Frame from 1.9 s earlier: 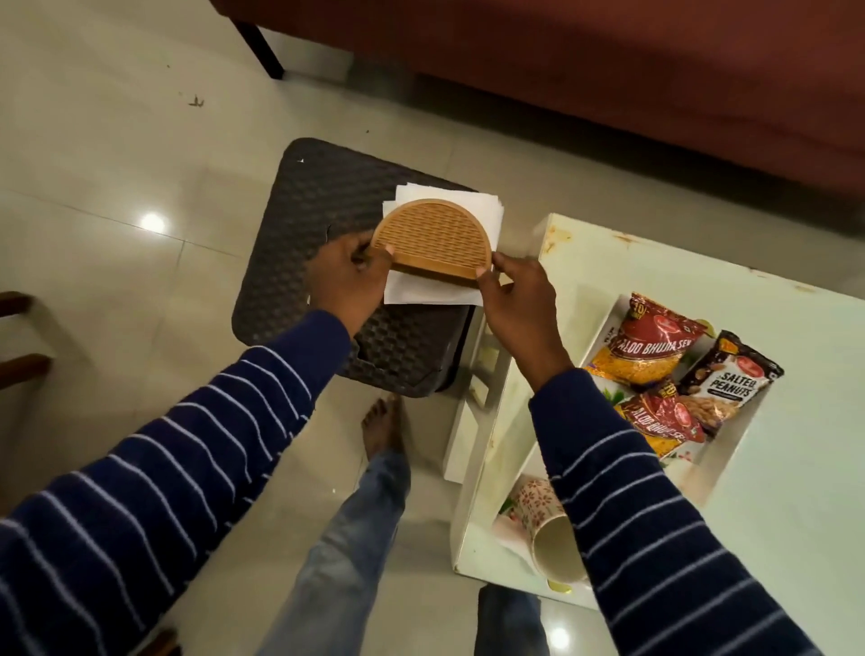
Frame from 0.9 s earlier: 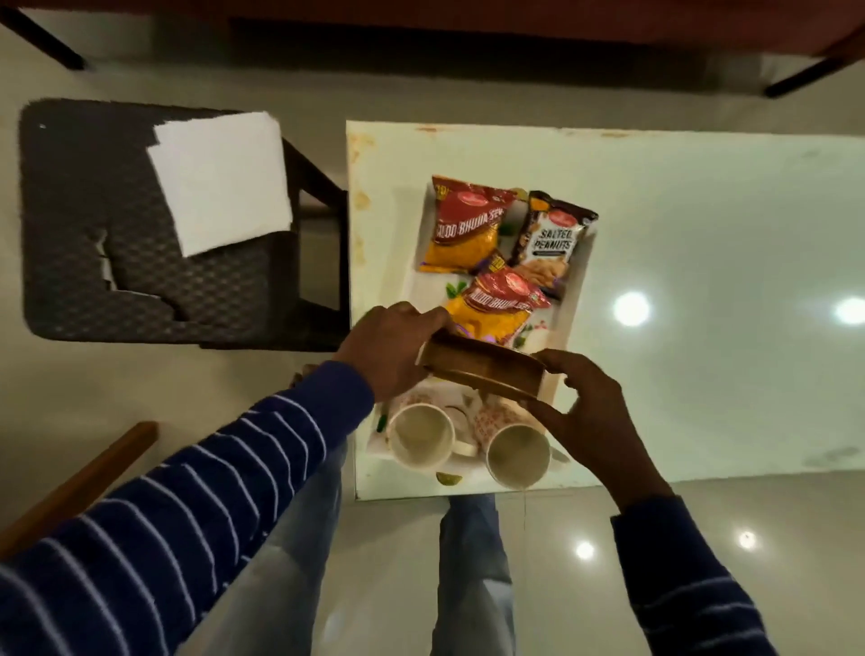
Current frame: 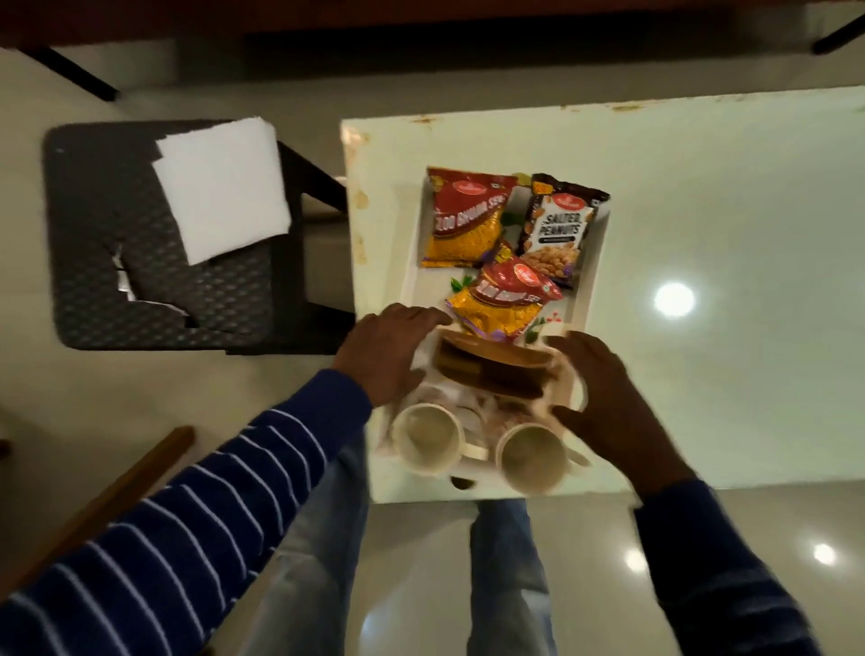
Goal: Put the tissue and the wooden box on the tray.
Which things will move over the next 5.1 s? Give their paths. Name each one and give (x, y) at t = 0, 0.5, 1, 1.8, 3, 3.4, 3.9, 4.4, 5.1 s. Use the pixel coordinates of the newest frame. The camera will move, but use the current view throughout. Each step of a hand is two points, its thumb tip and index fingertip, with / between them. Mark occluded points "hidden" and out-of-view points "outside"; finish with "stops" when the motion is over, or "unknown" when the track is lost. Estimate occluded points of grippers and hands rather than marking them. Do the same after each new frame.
white tissues: (224, 188) (224, 188) (230, 183) (318, 227) (503, 367) (503, 389) (482, 370) stops
left hand: (423, 365)/(438, 316) (184, 252)/(167, 253) (198, 204)/(181, 217) (274, 233)/(290, 213) (499, 341)/(496, 317) (451, 407)/(488, 347) (465, 399)/(488, 349) (443, 375)/(454, 373) (397, 502)/(387, 487)
right hand: (547, 400)/(548, 339) (309, 230)/(318, 199) (239, 161)/(269, 151) (332, 210)/(334, 195) (558, 411)/(547, 370) (560, 414)/(553, 398) (536, 384)/(526, 364) (527, 400)/(517, 376) (619, 196)/(608, 180)

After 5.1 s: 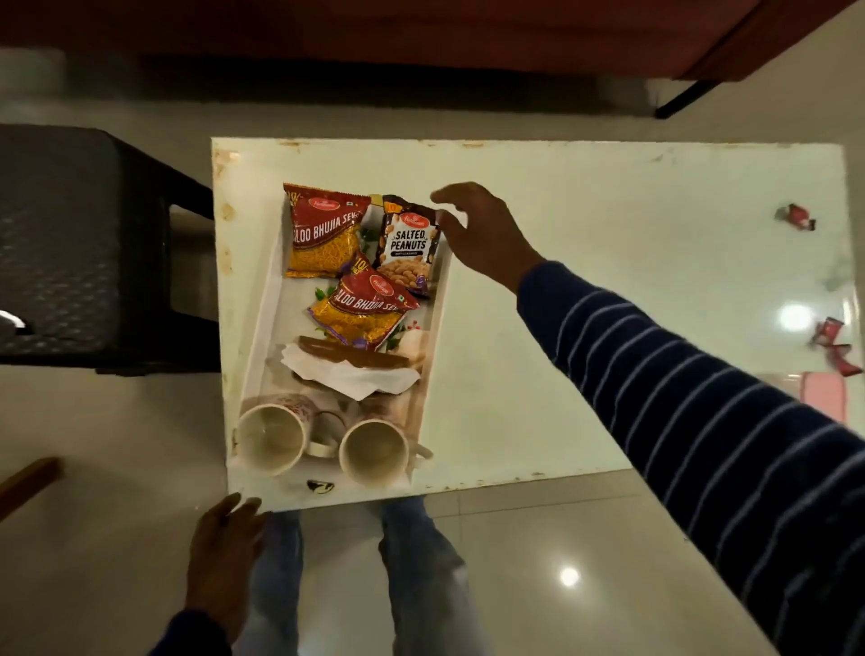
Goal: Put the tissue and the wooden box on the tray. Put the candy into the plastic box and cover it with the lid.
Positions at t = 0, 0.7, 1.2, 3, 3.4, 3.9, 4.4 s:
wooden napkin holder: (353, 360) (355, 357) (470, 341) (596, 308) stops
white tissues: (350, 376) (357, 377) (454, 347) (599, 311) stops
white serving tray: (349, 338) (347, 334) (479, 328) (592, 309) stops
clear plastic box: (811, 403) (811, 403) (811, 403) (811, 403) (811, 403) (863, 393) (844, 386)
pink lid: (824, 396) (824, 396) (824, 396) (824, 396) (824, 396) outside outside
left hand: (254, 511)/(247, 497) (314, 488)/(321, 477) (350, 399)/(369, 403) (826, 412)/(803, 343) (814, 415)/(837, 350) (843, 443)/(829, 343) (841, 435)/(803, 343)
right hand: (443, 214)/(439, 201) (379, 186)/(393, 212) (624, 231)/(600, 262) (826, 400)/outside (799, 414)/(851, 393) (856, 404)/(864, 369) outside

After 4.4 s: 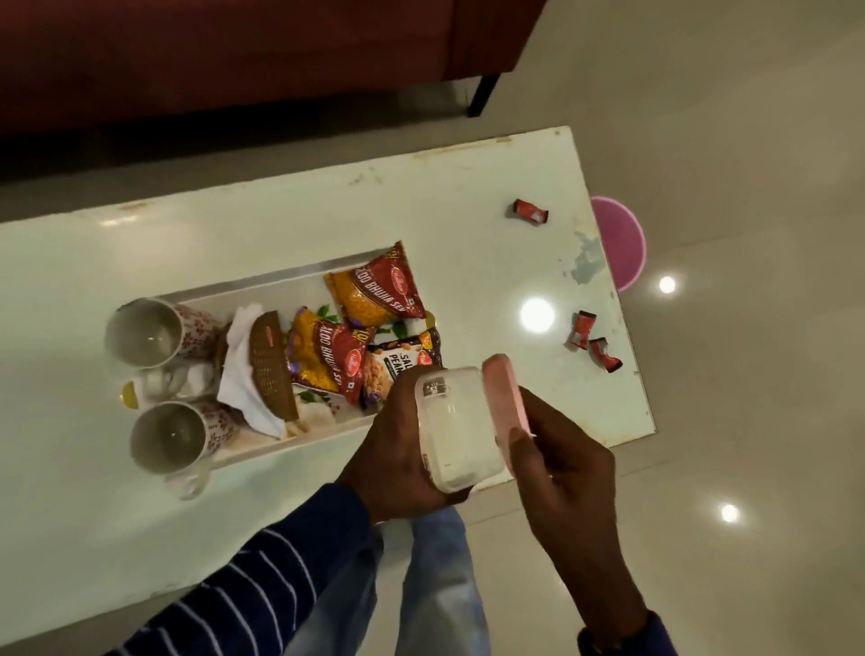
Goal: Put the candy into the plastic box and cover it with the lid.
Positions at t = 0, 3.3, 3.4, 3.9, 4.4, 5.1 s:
clear plastic box: (456, 427) (518, 356) (518, 353) (504, 342) (500, 357) (517, 368)
pink lid: (506, 410) (627, 361) (627, 361) (627, 361) (581, 390) (593, 345)
red wrapped candy: (582, 329) (489, 369) (490, 366) hidden hidden hidden
red wrapped candy: (604, 356) (500, 362) (500, 359) hidden hidden hidden
left hand: (482, 478)/(448, 375) (555, 390)/(497, 325) (551, 387)/(495, 324) (536, 380)/(485, 315) (531, 393)/(480, 327) (538, 401)/(497, 334)
right hand: (517, 431)/(502, 394) (533, 245)/(520, 216) (536, 239)/(525, 222) (549, 362)/(545, 330) (533, 416)/(579, 381) (542, 357)/(534, 330)

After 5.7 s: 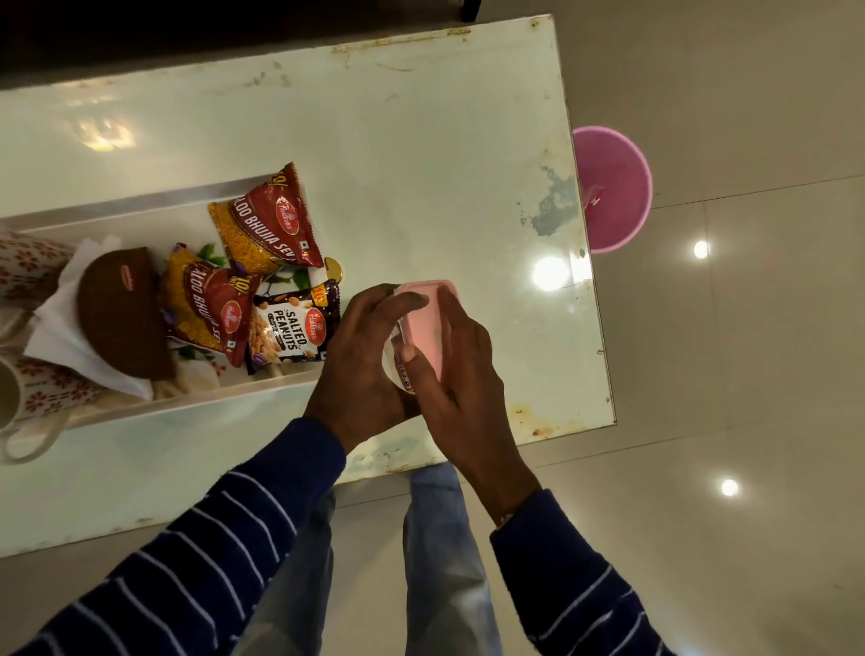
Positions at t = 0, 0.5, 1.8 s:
clear plastic box: (415, 345) (434, 357) (419, 283)
pink lid: (426, 329) (433, 353) (415, 273)
left hand: (445, 389)/(417, 303) (440, 314)/(430, 274) (376, 286)/(383, 265)
right hand: (408, 353)/(437, 308) (478, 307)/(446, 314) (458, 233)/(447, 237)

